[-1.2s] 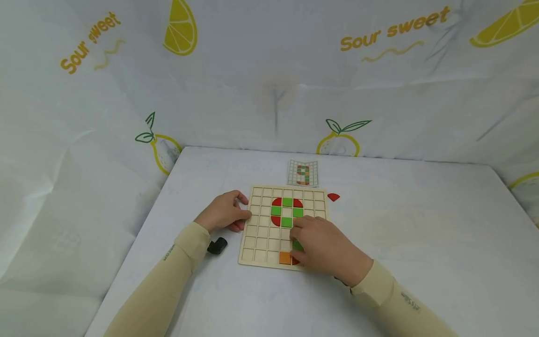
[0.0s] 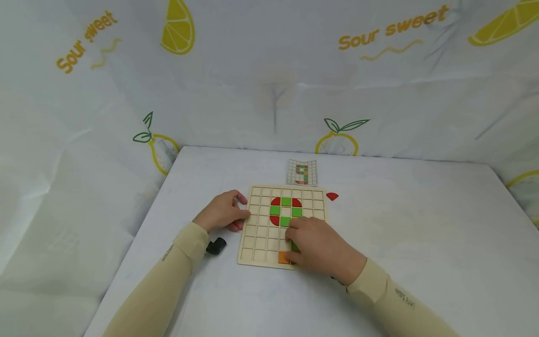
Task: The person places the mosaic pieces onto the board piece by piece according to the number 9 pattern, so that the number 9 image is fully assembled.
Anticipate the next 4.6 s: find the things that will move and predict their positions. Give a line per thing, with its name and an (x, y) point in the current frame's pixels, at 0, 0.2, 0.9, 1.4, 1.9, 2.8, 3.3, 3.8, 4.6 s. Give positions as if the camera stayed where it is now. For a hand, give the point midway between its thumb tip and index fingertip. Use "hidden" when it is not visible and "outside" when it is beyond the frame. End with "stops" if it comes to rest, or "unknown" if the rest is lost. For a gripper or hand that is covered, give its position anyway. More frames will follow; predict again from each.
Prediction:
red quarter-circle mosaic piece: (333, 196) (333, 196) (333, 196) (330, 190) (329, 189) (317, 204) (283, 231) (270, 251) hidden
right hand: (297, 251) (313, 230) (344, 202) (338, 196) (337, 194) (325, 211) (293, 237) (282, 255) unknown

